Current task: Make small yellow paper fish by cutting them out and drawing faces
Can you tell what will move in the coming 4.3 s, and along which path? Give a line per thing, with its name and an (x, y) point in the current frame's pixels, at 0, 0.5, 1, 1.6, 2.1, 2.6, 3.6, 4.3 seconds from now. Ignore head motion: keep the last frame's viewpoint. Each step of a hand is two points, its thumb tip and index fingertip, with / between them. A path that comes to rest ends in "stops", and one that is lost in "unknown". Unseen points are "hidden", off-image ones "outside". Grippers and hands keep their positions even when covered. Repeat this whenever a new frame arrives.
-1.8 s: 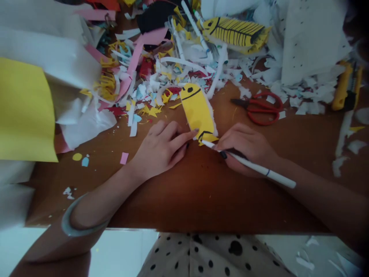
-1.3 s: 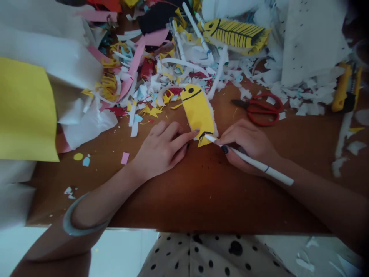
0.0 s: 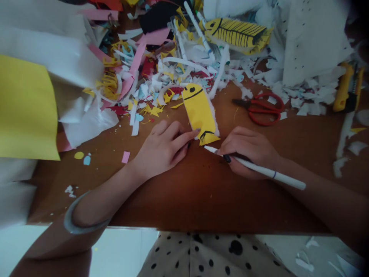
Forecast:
white marker pen: (254, 167) (253, 158) (259, 163) (259, 162) (255, 156) (258, 163) (260, 147) (262, 146)
right hand: (227, 152)/(222, 156) (228, 147)/(222, 148) (231, 149)/(225, 151) (229, 150)/(224, 151) (230, 146)/(224, 146) (229, 151)/(223, 153) (231, 143)/(224, 140) (230, 144)/(224, 145)

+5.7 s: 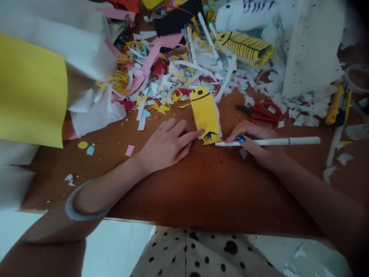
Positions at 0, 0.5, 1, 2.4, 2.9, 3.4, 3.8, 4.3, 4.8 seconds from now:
white marker pen: (266, 142) (262, 141) (262, 141) (272, 138) (271, 140) (268, 139) (271, 139) (269, 137) (266, 136)
right hand: (236, 138)/(229, 143) (235, 137)/(227, 139) (235, 137)/(228, 141) (241, 135)/(229, 144) (240, 135)/(229, 144) (241, 133)/(231, 140) stops

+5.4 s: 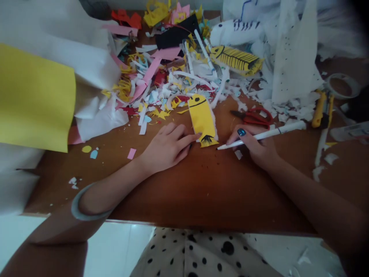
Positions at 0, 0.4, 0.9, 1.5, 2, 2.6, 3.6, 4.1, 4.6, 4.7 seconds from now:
white marker pen: (261, 136) (256, 140) (256, 138) (266, 143) (263, 141) (263, 140) (242, 150) (261, 135) (254, 137) (253, 136)
right hand: (238, 132)/(226, 144) (233, 135)/(224, 135) (234, 133)/(223, 130) (231, 133)/(230, 135) (232, 132)/(227, 132) (232, 132)/(227, 130) (225, 136)/(217, 121) (231, 134)/(224, 136) (222, 141)/(223, 141) (222, 140)/(223, 140)

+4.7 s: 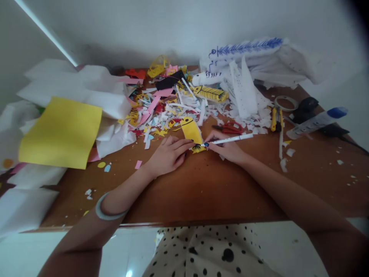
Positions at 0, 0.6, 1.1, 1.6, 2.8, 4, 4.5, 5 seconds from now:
white marker pen: (227, 140) (224, 136) (224, 133) (224, 136) (223, 136) (224, 133) (225, 135) (224, 136)

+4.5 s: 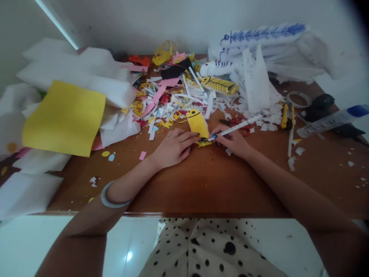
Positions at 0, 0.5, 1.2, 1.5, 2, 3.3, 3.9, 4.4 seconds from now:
white marker pen: (234, 129) (233, 130) (233, 127) (230, 127) (232, 124) (232, 123) (238, 127) (227, 152)
left hand: (190, 147)/(201, 139) (190, 148)/(202, 140) (190, 148)/(201, 140) (190, 148)/(201, 139) (190, 147)/(201, 140) (190, 147)/(200, 140) (188, 148)/(196, 148) (188, 148)/(196, 142)
right hand: (213, 137)/(213, 140) (212, 138)/(212, 140) (212, 140)/(212, 142) (212, 140)/(213, 143) (214, 136)/(216, 141) (214, 135)/(215, 141) (215, 134)/(217, 134) (213, 147)/(208, 145)

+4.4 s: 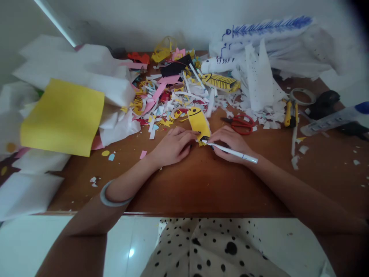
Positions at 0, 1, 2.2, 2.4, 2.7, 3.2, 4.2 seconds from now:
white marker pen: (229, 151) (235, 150) (224, 137) (224, 138) stops
left hand: (189, 147)/(198, 141) (190, 147)/(199, 142) (185, 141)/(195, 136) stops
right hand: (215, 146)/(209, 144) (216, 148)/(212, 148) (217, 134)/(212, 128) (216, 136)/(210, 129) (216, 136)/(210, 129) (216, 137)/(209, 130) (213, 139)/(209, 129)

